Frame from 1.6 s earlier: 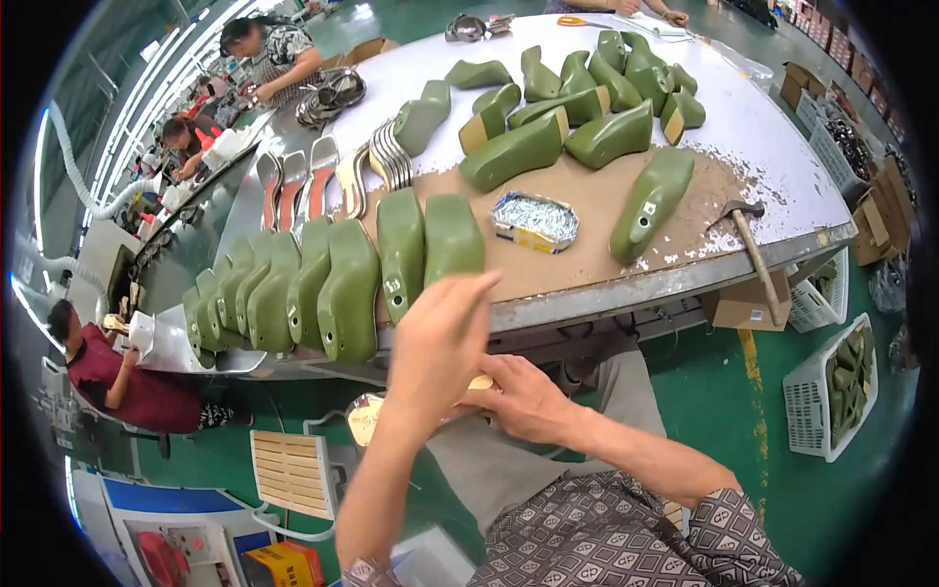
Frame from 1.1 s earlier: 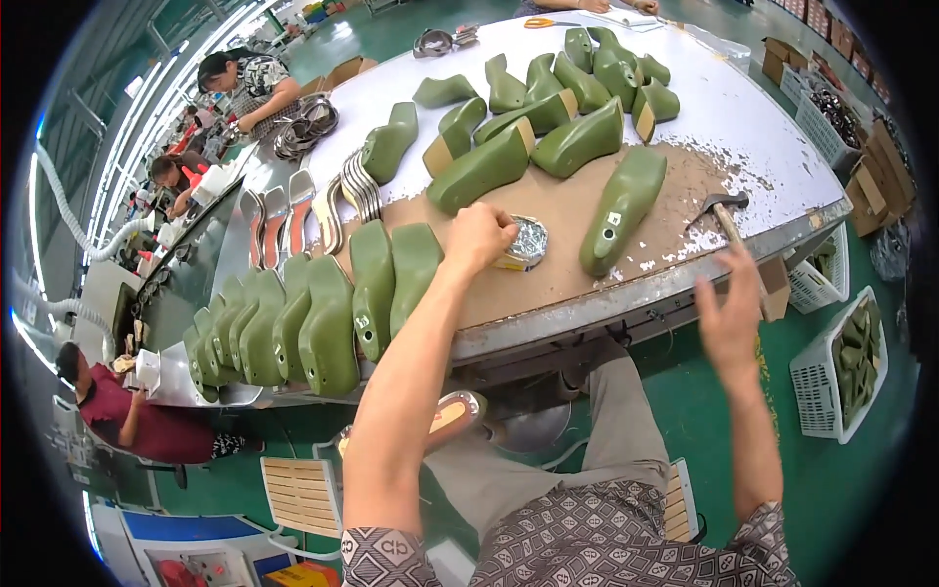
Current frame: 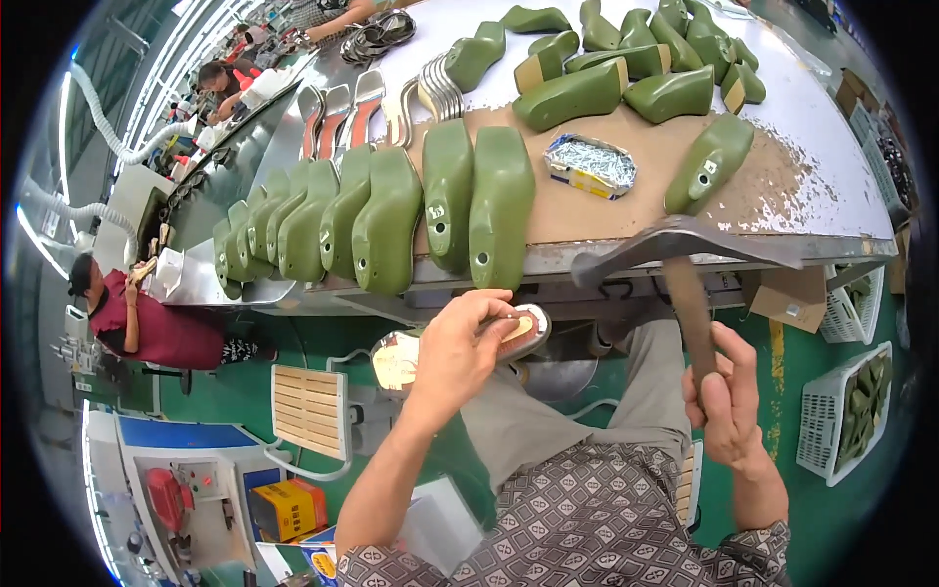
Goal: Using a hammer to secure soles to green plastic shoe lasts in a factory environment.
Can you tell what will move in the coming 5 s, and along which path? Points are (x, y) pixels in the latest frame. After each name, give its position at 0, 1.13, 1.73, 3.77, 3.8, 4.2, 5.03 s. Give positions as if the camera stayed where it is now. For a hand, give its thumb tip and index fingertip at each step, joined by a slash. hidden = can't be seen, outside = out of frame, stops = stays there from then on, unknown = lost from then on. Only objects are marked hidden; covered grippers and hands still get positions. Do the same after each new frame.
wooden-handled hammer: (690, 308) (593, 310) (622, 316) (720, 279) (752, 269) (815, 231) (815, 231)
green shoe last with gold sole: (458, 346) (457, 346) (464, 344) (457, 348) (462, 346) (549, 348) (722, 165)
left hand: (501, 319)/(504, 313) (519, 340)/(507, 315) (511, 365)/(497, 311) (506, 367)/(490, 313) (505, 367)/(491, 311) (545, 394)/(552, 303) (596, 441)/(602, 396)
right hand: (710, 380)/(715, 324) (658, 372)/(644, 315) (673, 375)/(659, 326) (717, 341)/(725, 303) (745, 327)/(756, 291) (767, 263)/(763, 260) (698, 161)/(727, 155)

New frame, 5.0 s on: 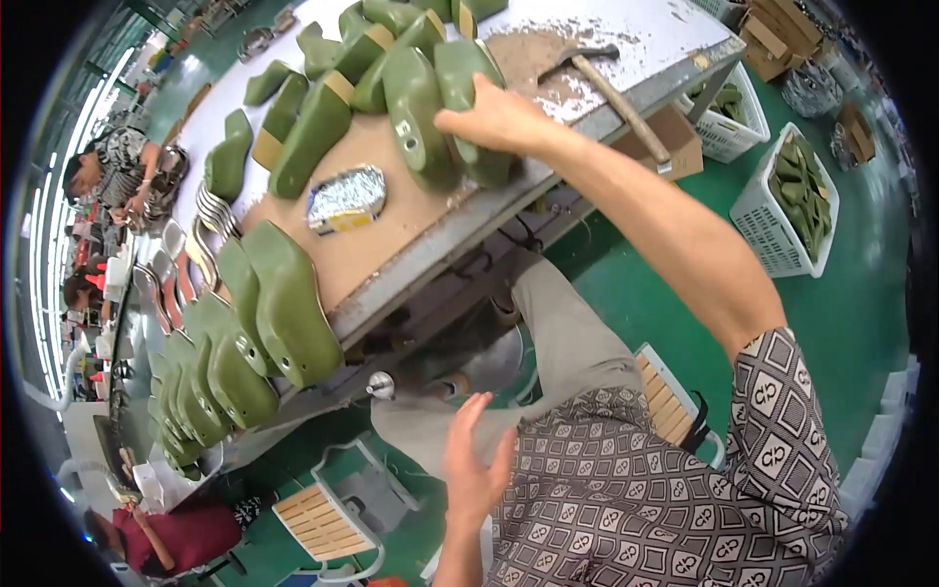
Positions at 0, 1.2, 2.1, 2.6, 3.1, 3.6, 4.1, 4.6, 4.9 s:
wooden-handled hammer: (609, 94) (609, 94) (592, 169) (621, 311) (747, 262) (588, 103) (616, 103) stops
green shoe last with gold sole: (472, 106) (507, 309) (307, 307) (320, 288) (303, 289) (419, 191) (464, 89) (464, 105) (464, 105)
left hand: (511, 434)/(482, 398) (537, 389)/(507, 275) (273, 291)/(295, 273) (291, 283)/(312, 263) (294, 303)/(278, 271) (458, 219)/(383, 182) (478, 119)/(451, 103) (389, 374)/(374, 354) (384, 460)/(374, 448)
right hand: (442, 122)/(483, 88) (593, 288)/(511, 315) (611, 240)/(613, 168) (585, 363)/(600, 350) (673, 377)/(702, 247) (619, 146)/(609, 109) (598, 223)/(592, 194) (563, 360)/(555, 349) (530, 398)/(520, 389)

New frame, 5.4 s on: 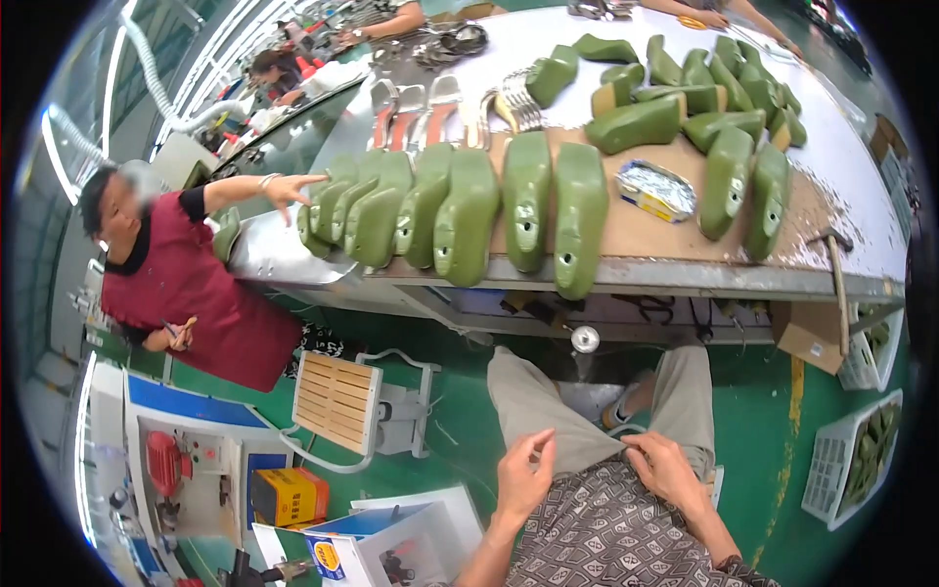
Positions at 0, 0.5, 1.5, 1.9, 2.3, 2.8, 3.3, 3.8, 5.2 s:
pair of green shoe lasts: (370, 207) (370, 207) (310, 230) (269, 236) stops
pair of green shoe lasts: (449, 211) (449, 211) (449, 211) (449, 211) (446, 209) (331, 214) (317, 220) stops
pair of green shoe lasts: (555, 211) (555, 211) (555, 211) (555, 211) (555, 211) (555, 211) (555, 211) (500, 197) hidden
left hand: (552, 442)/(551, 429) (422, 316)/(411, 301) (310, 249)/(289, 263) (273, 250)/(244, 255) (480, 270)/(435, 249) (331, 241)/(307, 250) (552, 286)/(503, 235) (498, 243)/(467, 231) (414, 159)/(378, 150)
right hand: (631, 454)/(628, 442) (638, 319)/(633, 286) (621, 255)/(630, 236) (639, 272)/(648, 244) (609, 256)/(611, 221) (622, 254)/(620, 221) (621, 257)/(623, 217) (616, 253)/(617, 232) (583, 293)/(594, 257)

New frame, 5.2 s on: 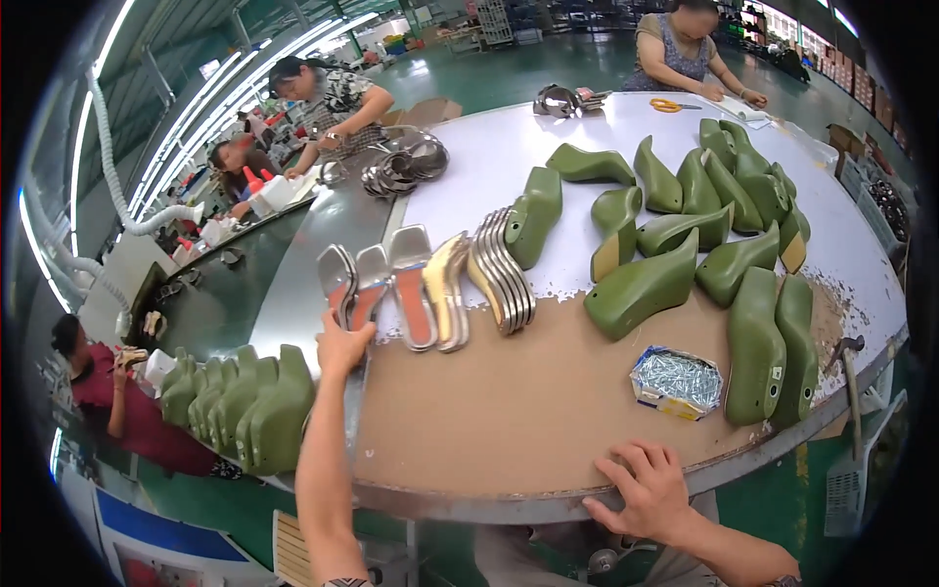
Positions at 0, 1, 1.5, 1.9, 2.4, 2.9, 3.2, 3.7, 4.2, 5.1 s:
green shoe last with tan toe: (616, 227) (616, 227) (616, 227) (616, 227) (599, 213) (712, 531) (693, 569) (757, 547) (749, 564) outside
orange and grey sole: (339, 288) (365, 370) (365, 370) (365, 370) (365, 370) (365, 370) (365, 370) (339, 336) (381, 416) outside
orange and grey sole: (370, 289) (378, 369) stops
stack of silver-edged soles: (500, 271) (489, 256) (561, 349) (597, 383) stops
small stack of gold soles: (448, 291) (448, 290) (507, 367) (534, 417) stops
left hand: (371, 327)/(329, 311) (515, 296)/(470, 259) (572, 413)/(541, 369) (620, 300)/(597, 257) (582, 222)/(562, 228) (581, 580)/(603, 564) (501, 464)/(476, 428) (362, 376)/(306, 365) (384, 414)/(401, 401) outside
right hand: (593, 503)/(605, 468) (590, 493)/(603, 466) (586, 488)/(597, 462) (583, 489)/(596, 462) (573, 497)/(588, 473) (798, 467)/(716, 494) (757, 574)/(713, 549) (794, 574)/(751, 566) outside/(742, 561) outside

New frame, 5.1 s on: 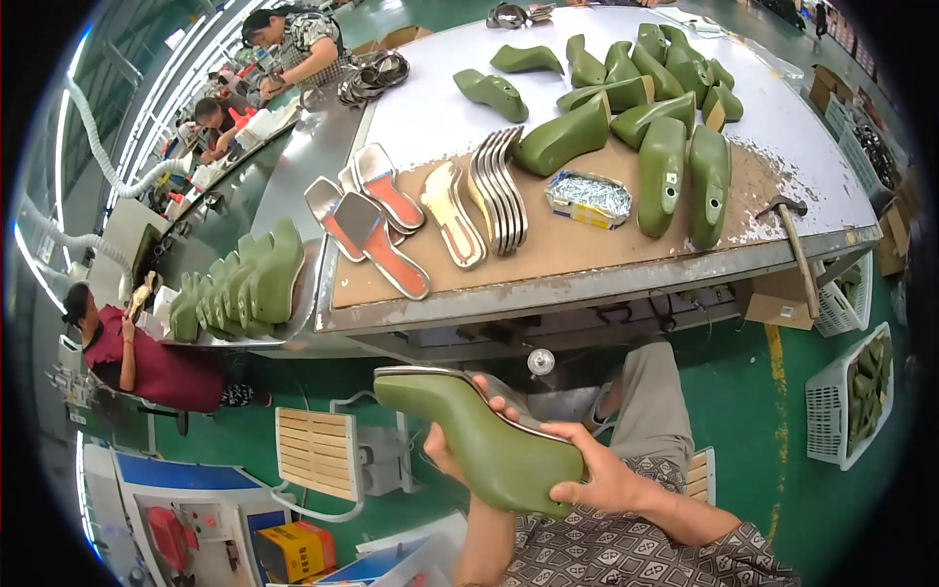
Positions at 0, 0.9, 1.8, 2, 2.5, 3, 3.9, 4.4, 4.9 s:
wooden-handled hammer: (797, 247) (797, 247) (797, 247) (797, 247) (786, 229) (727, 302) (605, 313) (661, 279) (641, 259)
green shoe last with tan toe: (487, 443) (480, 366) (483, 354) (483, 351) (483, 352) (482, 355) (482, 352) (482, 358) (484, 360)
orange and grey sole: (481, 396) (480, 349) (489, 347) (492, 347) (483, 345) stops
left hand: (432, 422)/(464, 381) (433, 313)/(433, 282) (549, 185)/(547, 182) (539, 183)/(543, 178) (516, 338)/(515, 325) (517, 342)/(520, 337) (528, 349)/(521, 347) (524, 373)/(515, 321) (534, 375)/(521, 329)
right hand: (544, 499)/(542, 430) (537, 367)/(516, 350) (506, 373)/(487, 344) (538, 366)/(538, 329) (785, 250)/(787, 228) (744, 335)/(740, 301) (651, 371)/(631, 326) (689, 362)/(688, 306) (691, 349)/(678, 287)

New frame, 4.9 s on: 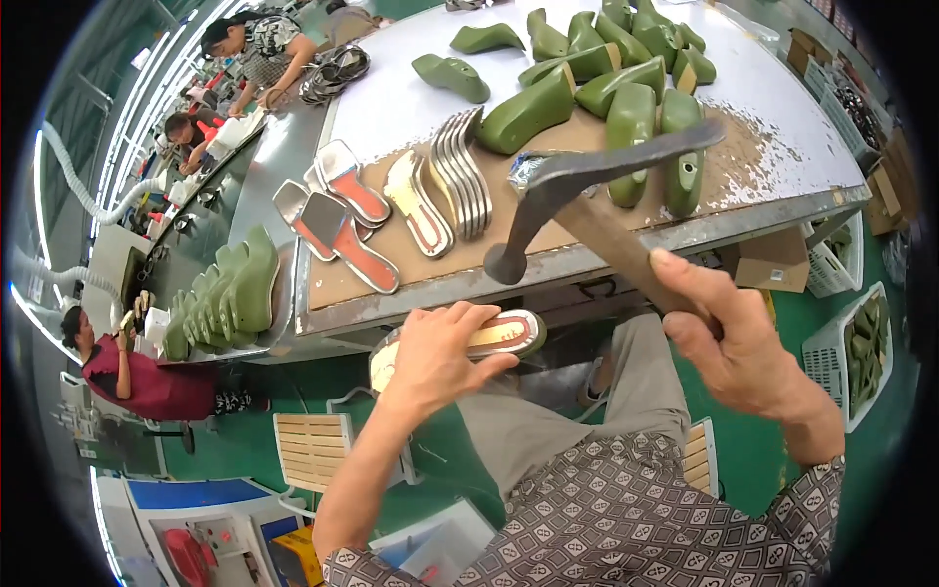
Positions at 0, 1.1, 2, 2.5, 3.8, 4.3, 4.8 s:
wooden-handled hammer: (605, 235) (600, 235) (727, 335) (585, 326) (760, 192) (635, 269) (636, 200)
green shoe last with tan toe: (458, 349) (450, 355) (457, 354) (452, 348) (489, 333) (446, 345) (459, 341)
orange and grey sole: (458, 340) (449, 347) (456, 345) (451, 341) (472, 327) (434, 333) (448, 327)
left hand: (511, 361)/(494, 314) (514, 361)/(486, 317) (506, 362)/(488, 320) (507, 366)/(484, 316) (493, 367)/(512, 312) (434, 368)/(443, 305) (442, 355)/(463, 304)
right hand: (670, 328)/(649, 262) (655, 305)/(631, 255) (662, 371)/(661, 361) (606, 380)/(603, 341) (775, 236)/(772, 208) (674, 312)/(646, 271) (649, 261)/(638, 214)

